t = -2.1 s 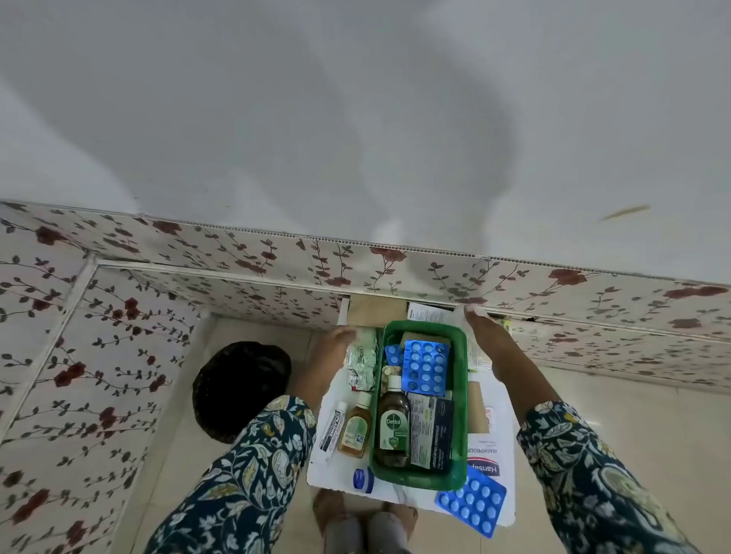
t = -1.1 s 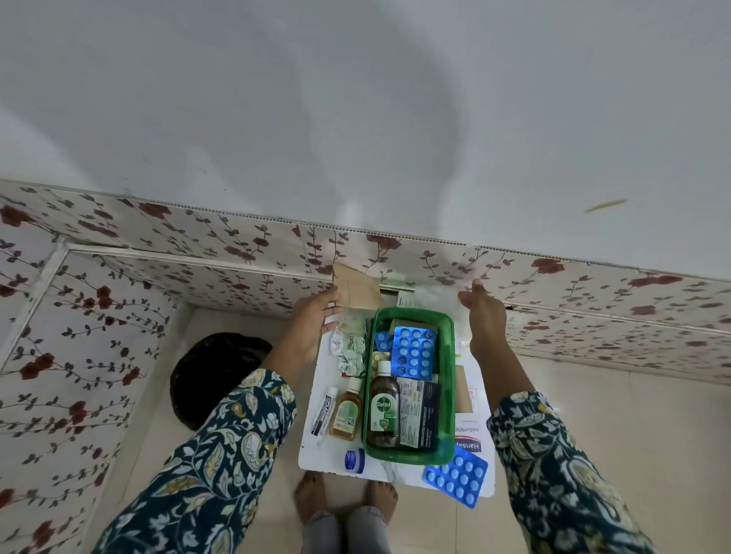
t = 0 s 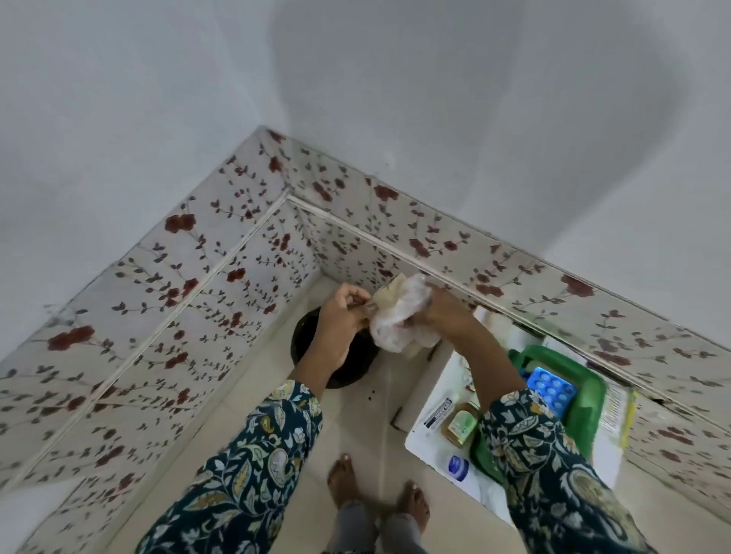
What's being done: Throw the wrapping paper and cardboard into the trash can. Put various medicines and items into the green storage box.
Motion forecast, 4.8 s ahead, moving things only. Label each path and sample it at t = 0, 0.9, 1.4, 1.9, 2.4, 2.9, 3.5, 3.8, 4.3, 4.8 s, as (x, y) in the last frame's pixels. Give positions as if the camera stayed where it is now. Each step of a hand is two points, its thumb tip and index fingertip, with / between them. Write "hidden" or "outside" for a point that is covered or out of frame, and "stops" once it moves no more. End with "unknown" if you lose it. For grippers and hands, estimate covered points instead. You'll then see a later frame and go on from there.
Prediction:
brown cardboard piece: (388, 295) (338, 357) stops
translucent white wrapper: (402, 323) (325, 342) stops
white ointment tube: (439, 412) (439, 412) (439, 412) (439, 412) (423, 382) (419, 374) (534, 414) (535, 434) stops
small amber bottle: (463, 423) (463, 423) (463, 423) (463, 423) (456, 409) (450, 396) (543, 433) (533, 451) (539, 450) (541, 458)
left hand: (371, 310)/(369, 303) (294, 340)/(302, 338) (369, 348)/(378, 351) (430, 421)/(416, 398) (416, 398)/(416, 400) (408, 383)/(415, 381) (526, 436)/(530, 435) (517, 434)/(526, 431) (450, 478)/(452, 447) (458, 474)/(460, 461)
right hand: (388, 325)/(407, 298) (342, 344)/(339, 342) (432, 356)/(420, 352) (469, 404)/(472, 388) (461, 416)/(475, 405) (443, 407)/(461, 401) (551, 445)/(572, 437) (572, 466)/(568, 452) (541, 474)/(532, 462) outside/(586, 550)

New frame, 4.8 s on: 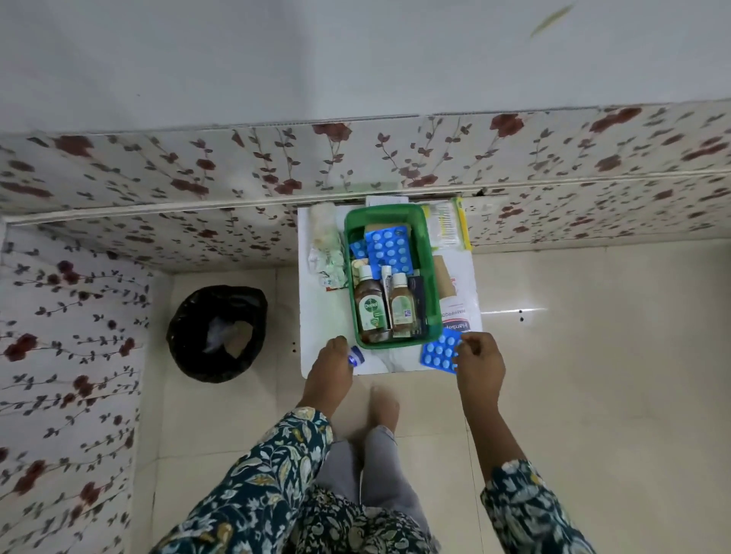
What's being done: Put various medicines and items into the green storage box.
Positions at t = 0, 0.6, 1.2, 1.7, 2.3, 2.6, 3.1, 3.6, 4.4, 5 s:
small blue-lidded jar: (355, 356) (321, 342) hidden hidden (346, 248) (346, 248) (346, 248) hidden hidden hidden
blue pill blister pack: (442, 351) (441, 344) (382, 248) (387, 236) stops
brown bandage roll: (443, 276) (443, 276) (443, 276) (443, 276) (474, 263) (493, 287) (502, 284) (404, 274) (403, 290) (403, 290)
Hansaplast plaster pack: (455, 316) (455, 316) (455, 316) (455, 316) (455, 316) (455, 316) (473, 286) (365, 295) stops
yellow-edged cotton swab packet: (447, 225) (447, 225) (447, 225) (447, 225) (447, 225) (447, 225) (447, 225) (447, 225) (447, 225) (420, 207)
left hand: (345, 362)/(343, 350) (329, 350)/(317, 344) (346, 238)/(336, 223) (375, 227)/(382, 216) (434, 259)/(436, 254) (433, 282)/(430, 261) (471, 259)/(469, 257) (363, 273)/(365, 245) (388, 216)/(398, 199) (389, 188)/(369, 200)
right hand: (464, 348)/(458, 339) (455, 352)/(459, 343) (397, 223)/(388, 213) (428, 259)/(438, 252) (476, 259)/(485, 254) (494, 285)/(502, 274) (505, 285)/(509, 269) (403, 281)/(411, 258) (439, 221)/(450, 217) (419, 223)/(443, 217)

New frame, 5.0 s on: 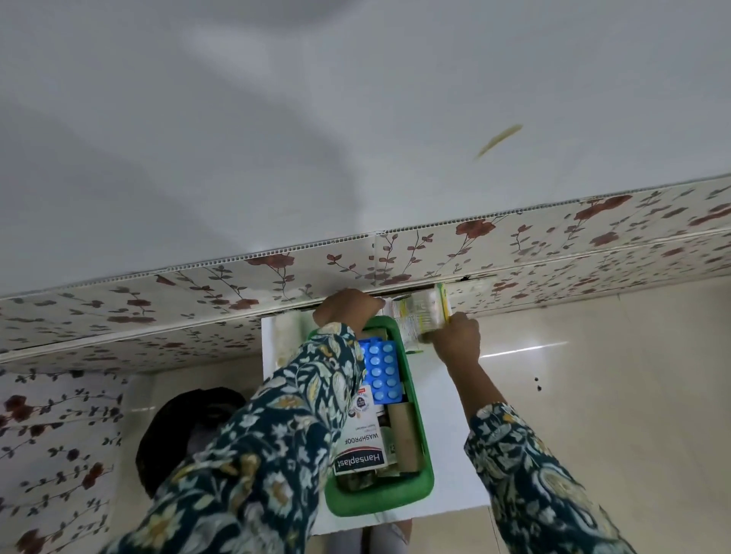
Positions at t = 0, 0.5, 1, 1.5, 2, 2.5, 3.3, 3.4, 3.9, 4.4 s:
yellow-edged cotton swab packet: (420, 313) (454, 316) (396, 350) (366, 369) (372, 363) stops
white printed paper packet: (383, 306) (355, 311) (321, 317) (340, 364) (357, 409) (349, 461) stops
silver foil blister pack: (290, 387) (290, 387) (290, 387) (290, 387) (290, 387) (288, 385) (284, 381) (268, 370) (333, 401) (348, 392)
white gauze roll: (288, 336) (288, 336) (288, 336) (288, 336) (288, 336) (288, 336) (266, 319) (279, 316) (372, 444) (377, 459)
left hand: (383, 303)/(363, 312) (390, 295)/(380, 316) (345, 316)/(283, 324) (376, 411)/(316, 405) (353, 467)/(357, 403) (286, 401)/(295, 379) (269, 371)/(271, 377) (252, 364)/(249, 363) (315, 399)/(314, 399) (318, 400)/(305, 379)
right hand: (420, 337)/(447, 325) (456, 336)/(472, 327) (403, 369)/(415, 363) (411, 412)/(406, 381) (407, 416)/(393, 392) (350, 384)/(330, 384) (280, 337)/(285, 303) (290, 337)/(294, 308) (370, 466)/(393, 437) (418, 433)/(409, 420)

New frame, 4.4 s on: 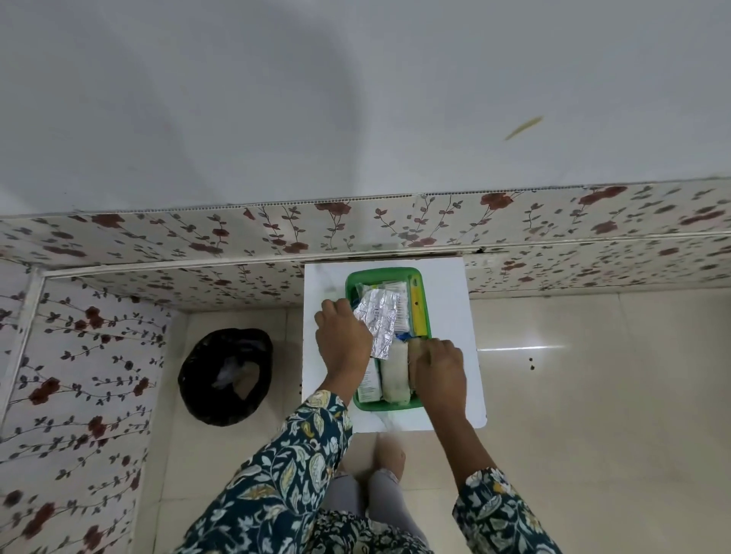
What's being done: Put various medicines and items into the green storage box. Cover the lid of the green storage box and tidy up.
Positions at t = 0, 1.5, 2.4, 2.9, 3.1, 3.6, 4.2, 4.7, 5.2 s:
left hand: (355, 322)/(345, 307) (357, 338)/(360, 332) (370, 372)/(367, 380) (376, 386)/(367, 377) (376, 389)/(367, 377) (379, 382)/(360, 378) (382, 381)/(373, 390) (372, 381)/(361, 388) (373, 380)/(362, 388)
right hand: (430, 355)/(423, 348) (394, 359)/(397, 341) (420, 369)/(427, 355) (420, 378)/(431, 374) (422, 379)/(432, 373) (420, 377)/(444, 360) (413, 383)/(430, 377) (423, 380)/(435, 374) (424, 379)/(438, 378)

